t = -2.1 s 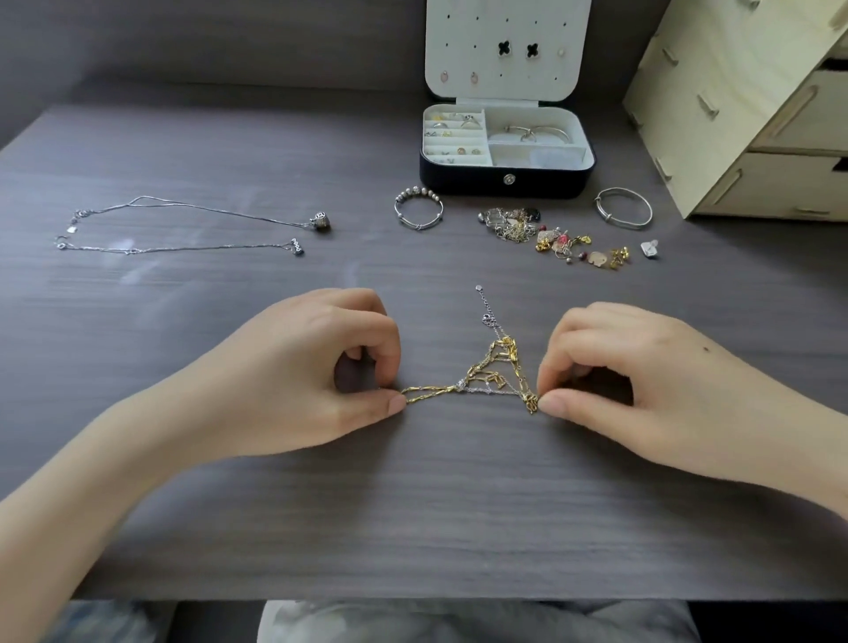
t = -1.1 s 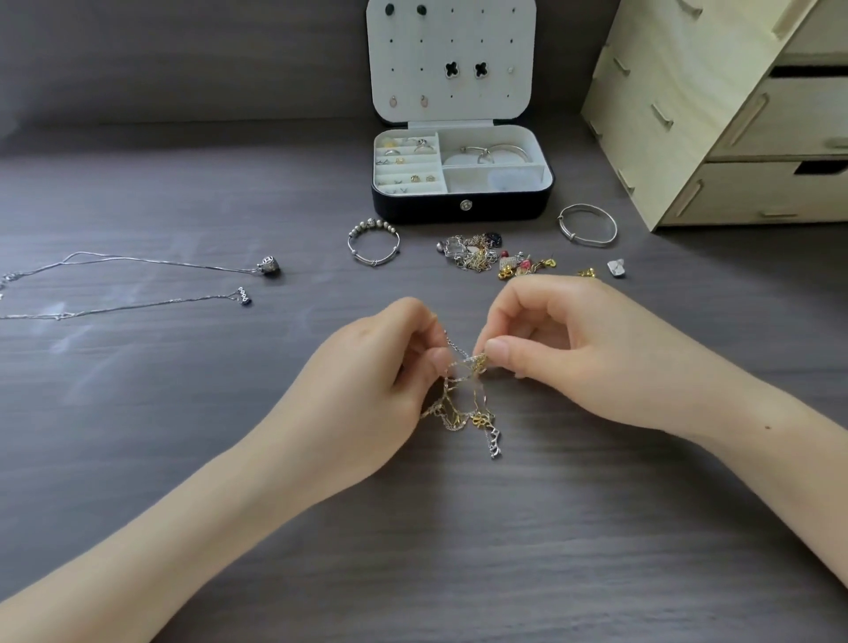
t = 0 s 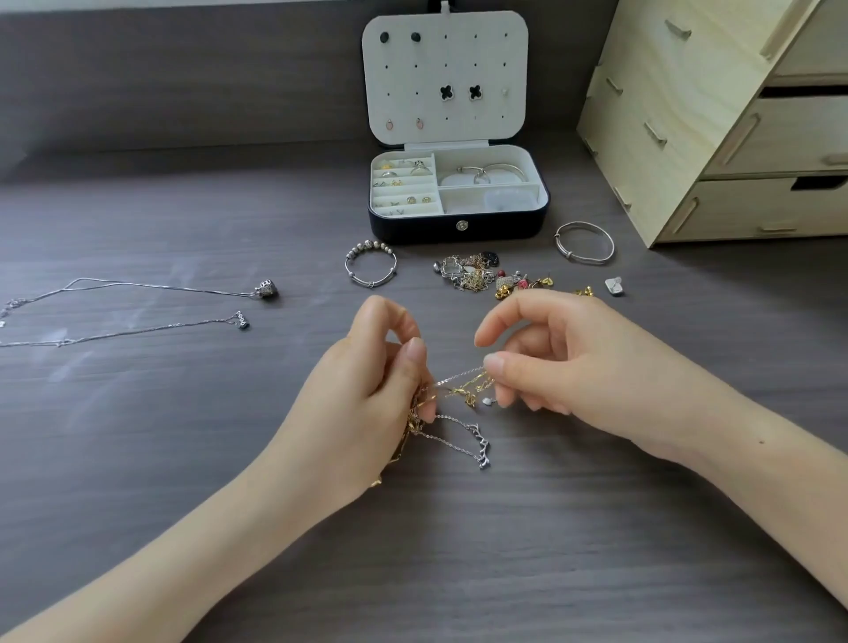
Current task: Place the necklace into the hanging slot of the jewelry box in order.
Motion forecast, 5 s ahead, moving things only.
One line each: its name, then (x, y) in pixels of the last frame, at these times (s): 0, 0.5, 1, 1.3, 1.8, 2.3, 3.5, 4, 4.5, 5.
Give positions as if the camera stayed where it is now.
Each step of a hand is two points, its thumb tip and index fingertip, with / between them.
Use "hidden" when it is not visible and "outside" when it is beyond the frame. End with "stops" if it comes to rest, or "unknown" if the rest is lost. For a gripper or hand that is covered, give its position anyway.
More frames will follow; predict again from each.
tangled gold and silver necklaces: (444, 408) (461, 392) (453, 399) (437, 406) (449, 399) (433, 396) (421, 421) (420, 431) (445, 401) (456, 408)
left hand: (426, 329)/(419, 350) (447, 376)/(428, 347) (431, 375)/(427, 352) (412, 370)/(416, 352) (405, 370)/(429, 380) (408, 402)/(403, 394) (414, 499)/(432, 482) (405, 430)/(411, 428) (445, 425)/(438, 428) (466, 425)/(454, 415)
right hand: (481, 358)/(477, 349) (507, 310)/(514, 309) (486, 338)/(478, 329) (479, 388)/(458, 394) (500, 403)/(550, 405) (478, 390)/(499, 392) (298, 390)/(317, 394) (414, 432)/(404, 416) (446, 402)/(459, 405) (452, 399)/(470, 413)

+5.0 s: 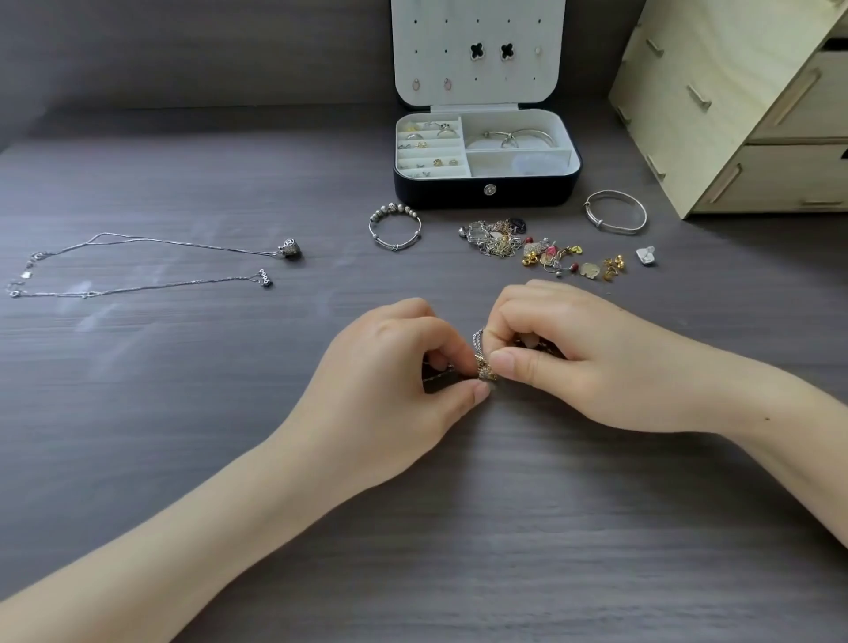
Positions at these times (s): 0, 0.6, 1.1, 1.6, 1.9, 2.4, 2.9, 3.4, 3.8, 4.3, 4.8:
left hand: (492, 387)/(481, 377) (490, 377)/(492, 381) (489, 373)/(495, 364) (485, 362)/(476, 383) (484, 360)/(480, 369) (462, 362)/(458, 378) (485, 347)/(479, 345) (476, 342)/(479, 336) (478, 336)/(476, 348) (483, 348)/(489, 365) (470, 334)/(472, 355)
right hand: (481, 358)/(499, 373) (483, 358)/(497, 370) (481, 365)/(483, 375) (485, 370)/(483, 378) (480, 373)/(481, 381) (481, 368)/(494, 382) (482, 347)/(490, 371) (500, 346)/(493, 365) (491, 353)/(488, 371) (472, 351)/(488, 374) (488, 356)/(498, 376)

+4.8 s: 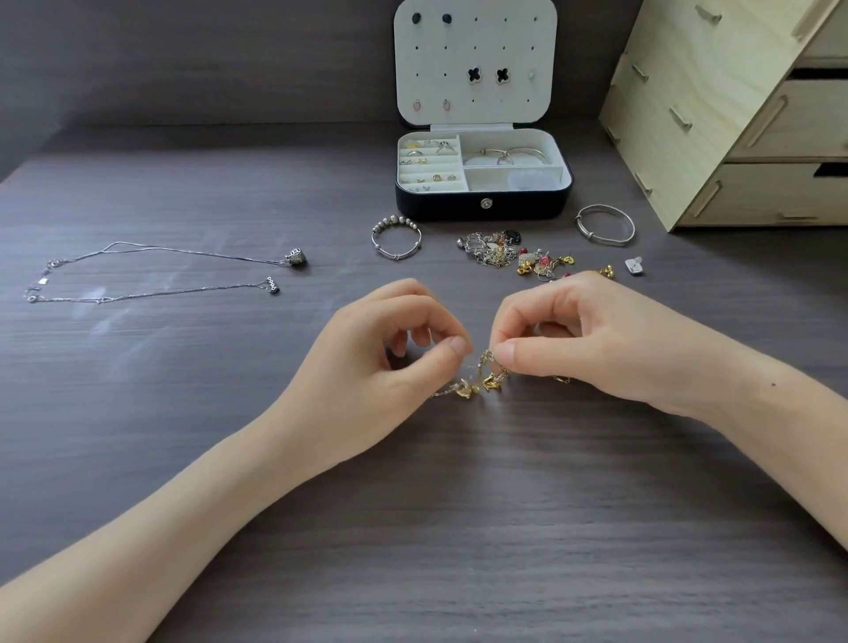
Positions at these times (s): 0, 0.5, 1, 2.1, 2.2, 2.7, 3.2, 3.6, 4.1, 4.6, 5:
tangled gold and silver necklaces: (484, 375) (482, 383) (487, 369) (489, 373) (491, 371) (489, 367) (485, 362) (478, 366) (468, 372) (468, 369) (476, 368)
left hand: (467, 336)/(469, 356) (479, 354)/(477, 370) (460, 335)/(462, 348) (481, 359)/(476, 359) (481, 355)/(474, 355) (475, 360)/(471, 351) (458, 340)/(452, 303) (459, 330)/(452, 315) (459, 337)/(454, 322) (458, 337)/(445, 323) (444, 329)/(444, 326)
right hand: (484, 356)/(494, 375) (474, 368)/(484, 382) (486, 345)/(493, 368) (474, 353)/(498, 373) (479, 353)/(499, 372) (487, 354)/(495, 374) (468, 352)/(492, 369) (482, 358)/(499, 373) (477, 364)/(497, 376) (455, 360)/(445, 356) (458, 358)/(462, 361)

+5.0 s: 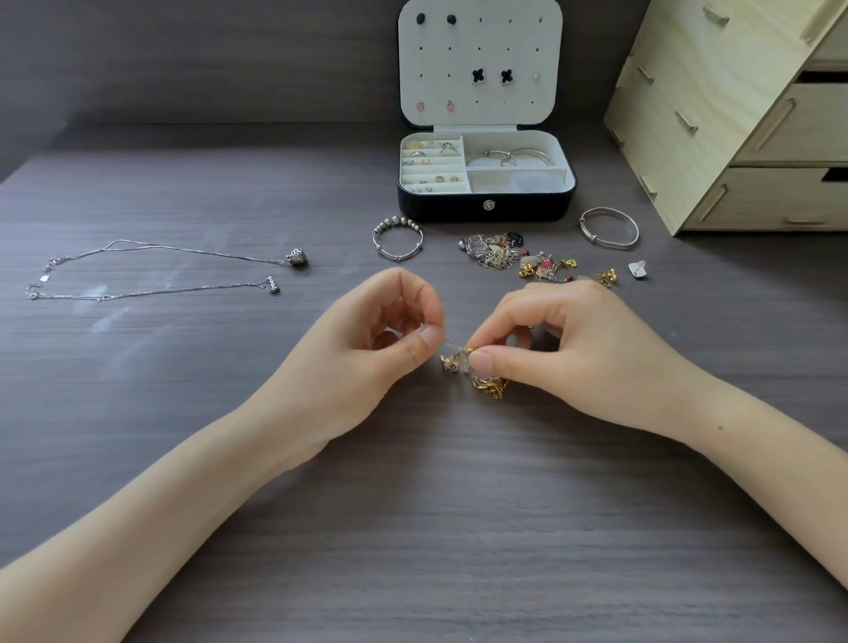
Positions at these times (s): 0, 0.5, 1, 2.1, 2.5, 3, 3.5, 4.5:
tangled gold and silver necklaces: (476, 371) (500, 362) (505, 359) (479, 389) (477, 390) (490, 384) (495, 385) (480, 380)
left hand: (444, 332)/(444, 328) (444, 352)/(468, 352) (460, 363)/(474, 375) (435, 340)/(461, 344) (403, 301)/(406, 298) (446, 378)/(440, 380) (449, 379)/(447, 387) (442, 370)/(464, 370)
right hand: (458, 361)/(462, 364) (488, 325)/(489, 328) (519, 300)/(515, 303) (499, 352)/(493, 341) (498, 369)/(502, 358) (526, 360)/(549, 363) (531, 352)/(543, 340) (506, 346)/(501, 333)

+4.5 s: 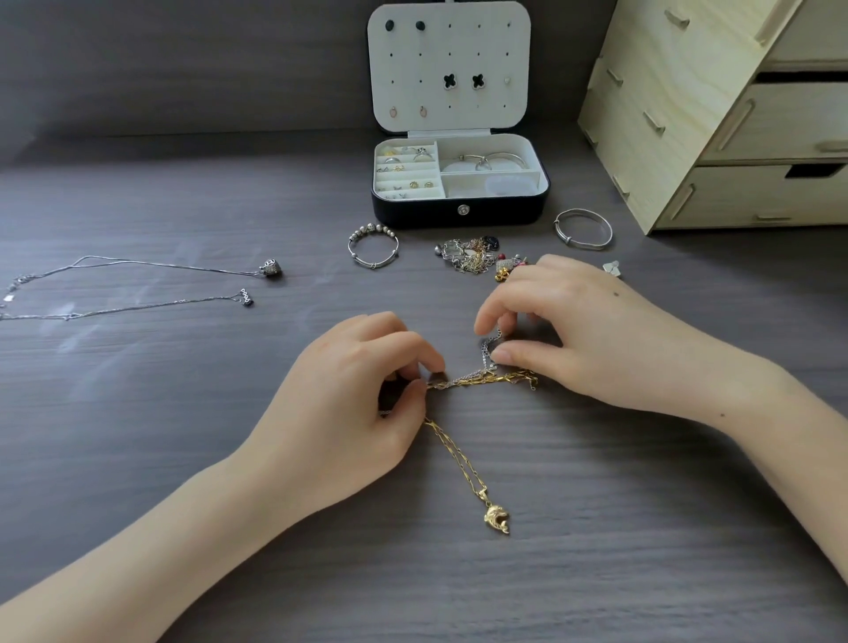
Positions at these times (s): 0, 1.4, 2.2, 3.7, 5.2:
tangled gold and silver necklaces: (457, 387) (459, 393) (454, 400) (472, 387) (486, 395)
left hand: (417, 378)/(440, 377) (404, 391)/(452, 395) (409, 386)/(456, 404) (467, 405)/(481, 399) (493, 412)/(474, 395)
right hand: (483, 351)/(477, 339) (489, 353)/(497, 352) (429, 367)/(440, 365) (445, 352)/(465, 340) (488, 360)/(506, 359)

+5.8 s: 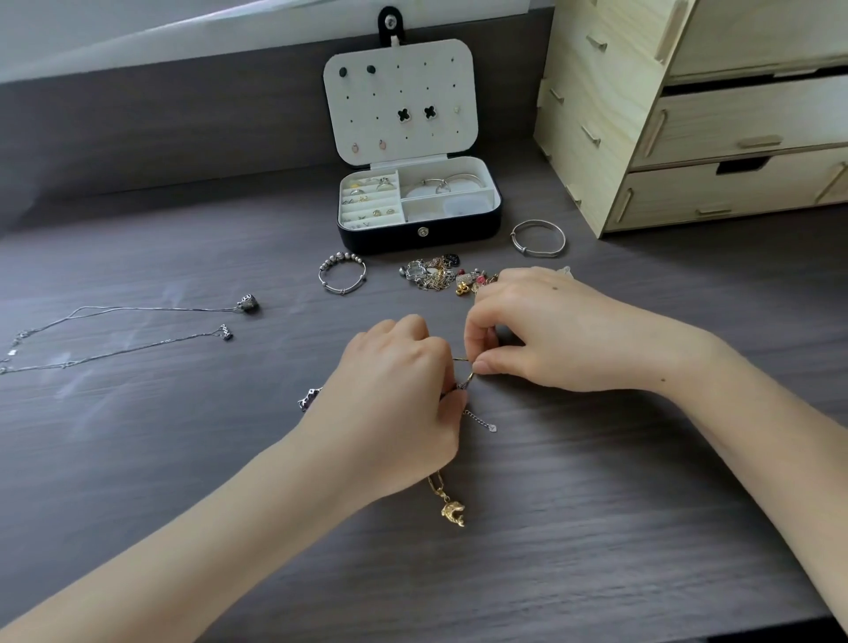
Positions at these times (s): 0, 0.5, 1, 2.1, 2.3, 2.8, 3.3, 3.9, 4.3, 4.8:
tangled gold and silver necklaces: (462, 400) (440, 411) (431, 406) (431, 414) (468, 359) (431, 417) (431, 419) (439, 411) (433, 409) (420, 406)
left hand: (474, 370)/(454, 368) (459, 368)/(444, 383) (442, 365)/(431, 382) (499, 411)/(504, 406) (521, 462)/(545, 466) (395, 393)/(396, 384) (386, 391)/(377, 397) (362, 365)/(355, 382) (352, 353)/(344, 371) (326, 328)/(315, 348)
right hand: (456, 361)/(472, 362) (457, 362)/(470, 362) (461, 360)/(473, 361) (466, 340)/(478, 344) (457, 329)/(466, 333) (429, 418)/(436, 396) (458, 478)/(463, 466) (450, 398)/(451, 394) (437, 419)/(435, 399) (439, 453)/(463, 432)

